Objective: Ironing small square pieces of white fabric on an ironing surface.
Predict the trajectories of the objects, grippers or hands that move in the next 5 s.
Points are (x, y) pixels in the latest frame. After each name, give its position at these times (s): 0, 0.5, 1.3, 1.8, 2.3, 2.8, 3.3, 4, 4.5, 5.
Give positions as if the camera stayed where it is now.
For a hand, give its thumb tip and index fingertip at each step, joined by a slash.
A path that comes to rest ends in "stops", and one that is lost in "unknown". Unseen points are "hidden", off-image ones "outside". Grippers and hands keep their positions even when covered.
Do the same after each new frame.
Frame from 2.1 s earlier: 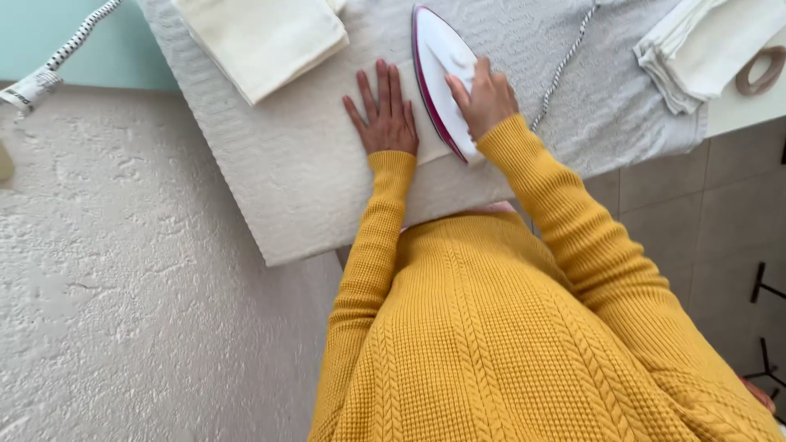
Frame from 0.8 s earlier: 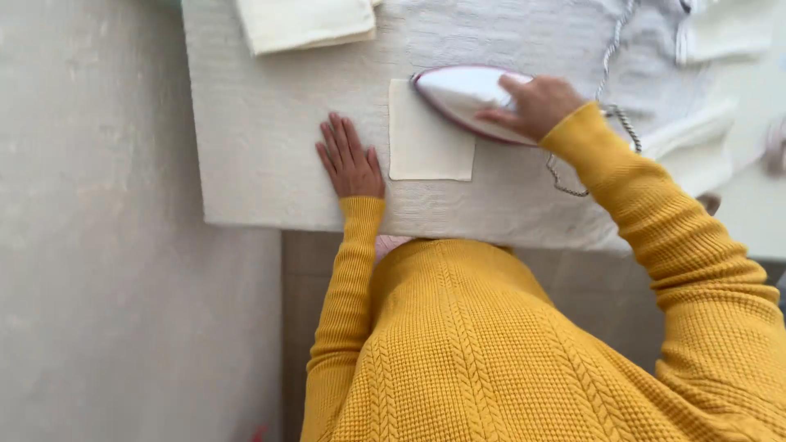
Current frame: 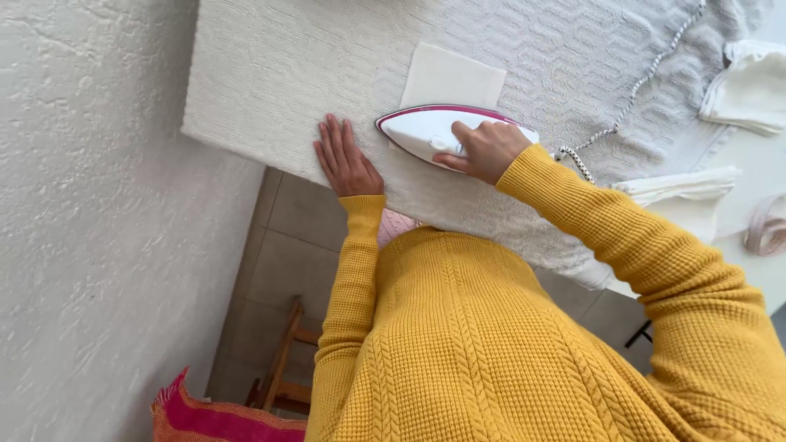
white and magenta iron: (454, 136) (451, 143) (491, 81) (578, 69) (578, 69) (578, 69) (578, 69) (578, 69) (506, 117) (463, 107)
small white fabric square: (450, 98) (450, 98) (450, 98) (469, 114) (335, 82) (268, 48) (273, 53) stops
small white fabric square: hidden hidden hidden hidden hidden hidden outside (445, 115) (438, 103) (438, 103)
left hand: (354, 146)/(342, 118) (354, 146)/(329, 120) (391, 105)/(377, 83) (431, 69)/(416, 64) (295, 80)/(261, 47) (298, 55)/(273, 1) outside (403, 86)/(398, 68) (408, 69)/(400, 66) (405, 62)/(394, 64)
right hand: (432, 159)/(463, 144) (426, 164)/(458, 149) (485, 85)/(517, 78) (524, 64)/(564, 27) (342, 36)/(344, 29) outside outside (602, 69)/(630, 61) (510, 121)/(529, 121) (459, 103)/(482, 112)

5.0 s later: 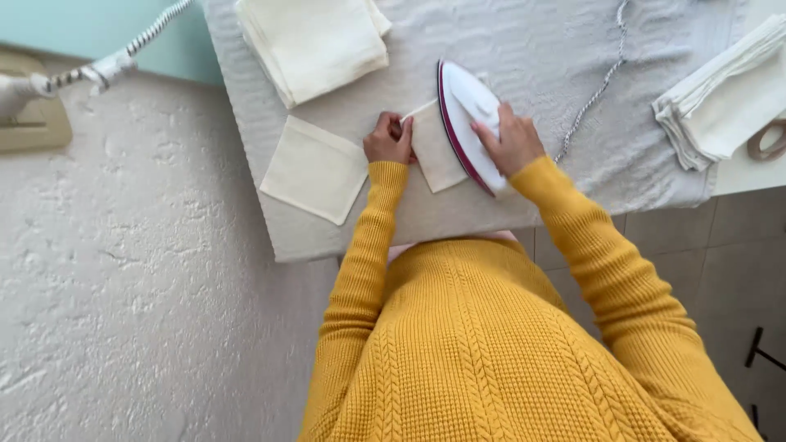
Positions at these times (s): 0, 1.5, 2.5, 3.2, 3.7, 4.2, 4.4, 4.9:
white and magenta iron: (476, 125) (423, 149) (416, 139) (415, 138) (415, 138) (438, 123) (463, 112) (455, 102)
left hand: (409, 117)/(402, 124) (383, 154)/(370, 123) (391, 154)/(369, 123) (390, 154)/(369, 124) (391, 154)/(369, 123) (390, 153)/(373, 123) (392, 150)/(375, 120) (426, 134)/(413, 99)
right hand: (471, 124)/(494, 117) (420, 152)/(445, 141) (413, 138)/(441, 131) (414, 138)/(442, 131) (414, 138)/(441, 130) (436, 120)/(462, 116) (461, 103)/(484, 104) (452, 95)/(476, 95)

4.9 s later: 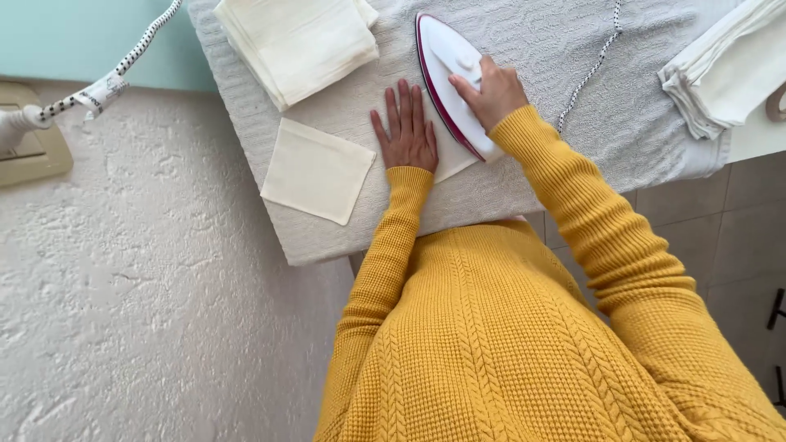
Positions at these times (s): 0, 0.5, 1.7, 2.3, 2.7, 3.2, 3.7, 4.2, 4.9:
white and magenta iron: (457, 85) (454, 75) (455, 94) (420, 112) (415, 106) (417, 104) (436, 86) (470, 87) (479, 72)
left hand: (429, 120)/(413, 85) (430, 123)/(417, 86) (414, 130)/(390, 98) (398, 146)/(375, 117) (398, 148)/(375, 118) (397, 148)/(375, 118) (398, 145)/(375, 116) (435, 121)/(417, 87) (433, 122)/(418, 88)
right hand: (453, 77)/(478, 74) (451, 70)/(477, 69) (452, 78)/(472, 69) (412, 107)/(434, 94) (411, 103)/(440, 95) (414, 103)/(441, 94) (430, 79)/(457, 77) (462, 72)/(489, 66) (472, 49)/(494, 56)

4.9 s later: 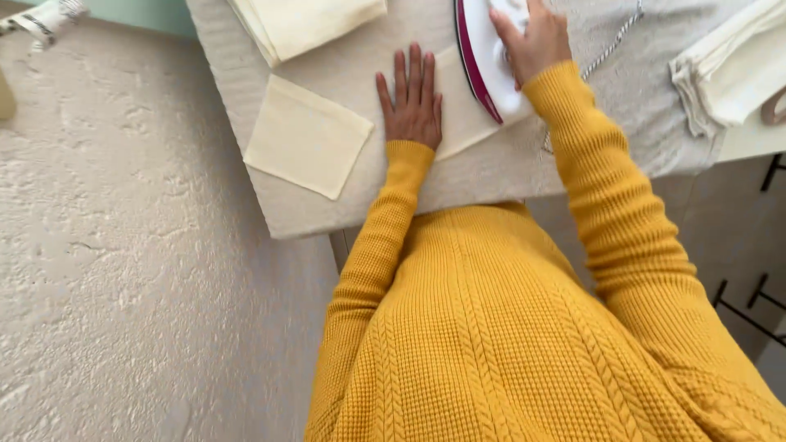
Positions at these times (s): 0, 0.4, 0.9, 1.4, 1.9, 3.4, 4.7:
white and magenta iron: (495, 44) (496, 52) (442, 80) (433, 109) (437, 110) (478, 95) (505, 80)
left hand: (439, 95)/(426, 55) (441, 92)/(427, 53) (385, 116)/(366, 85) (391, 119)/(367, 87) (390, 118)/(366, 85) (441, 109)/(419, 71) (439, 111)/(418, 72)
right hand: (492, 17)/(511, 28) (495, 29)/(513, 30) (438, 69)/(462, 58) (431, 112)/(460, 101) (437, 116)/(464, 115) (474, 85)/(500, 81) (501, 73)/(522, 72)

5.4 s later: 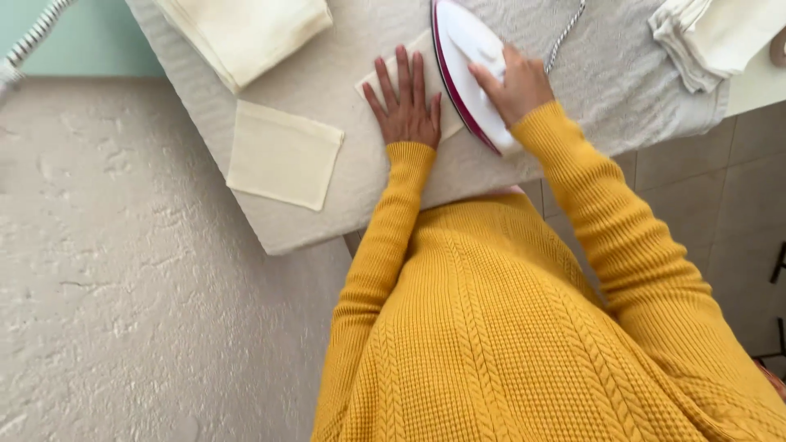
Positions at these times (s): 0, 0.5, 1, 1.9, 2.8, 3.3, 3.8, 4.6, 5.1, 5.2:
white and magenta iron: (474, 74) (482, 74) (560, 20) (560, 20) (470, 59) (445, 76) (419, 82) (403, 91) (406, 96) (412, 104)
small white fabric square: (419, 91) (419, 91) (419, 91) (435, 79) stops
left hand: (440, 91)/(415, 54) (436, 89)/(411, 52) (387, 91)/(361, 72) (419, 151)/(424, 142) (381, 73)/(365, 66) (375, 78)/(363, 66) (377, 123)/(366, 99) (376, 124)/(358, 95) stops

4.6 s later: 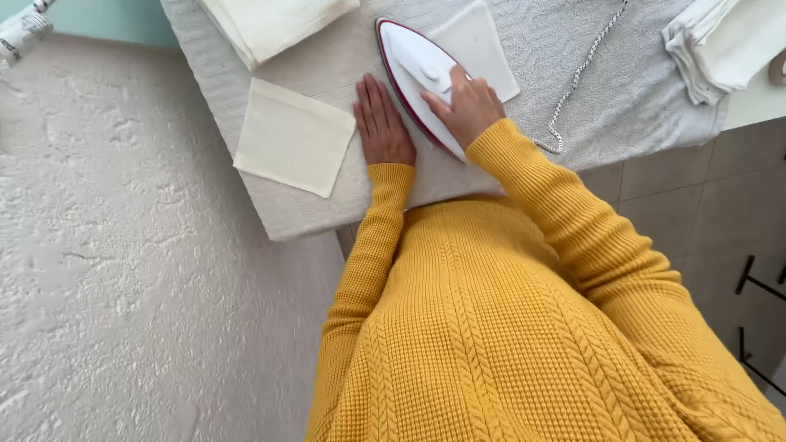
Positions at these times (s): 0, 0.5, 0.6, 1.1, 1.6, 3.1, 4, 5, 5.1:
white and magenta iron: (425, 86) (428, 91) (433, 99) (436, 105) (450, 86) (541, 44) (564, 18) stops
small white fabric square: (457, 70) (457, 70) (457, 70) (457, 70) (457, 70) (457, 70) (393, 131) (279, 158) (275, 159)
left hand: (393, 118)/(378, 87) (393, 116)/(377, 84) (392, 115)/(377, 84) (393, 119)/(378, 89) (394, 115)/(380, 83) (426, 82)/(399, 51) (385, 150)/(357, 118) (311, 186)/(261, 166) (310, 188)/(259, 169)
right hand: (426, 100)/(455, 88) (428, 104)/(457, 95) (430, 106)/(457, 97) (432, 111)/(460, 103) (448, 90)/(475, 84) (541, 30)/(567, 30) (427, 118)/(415, 94) (303, 112)/(276, 79) (304, 113)/(277, 79)

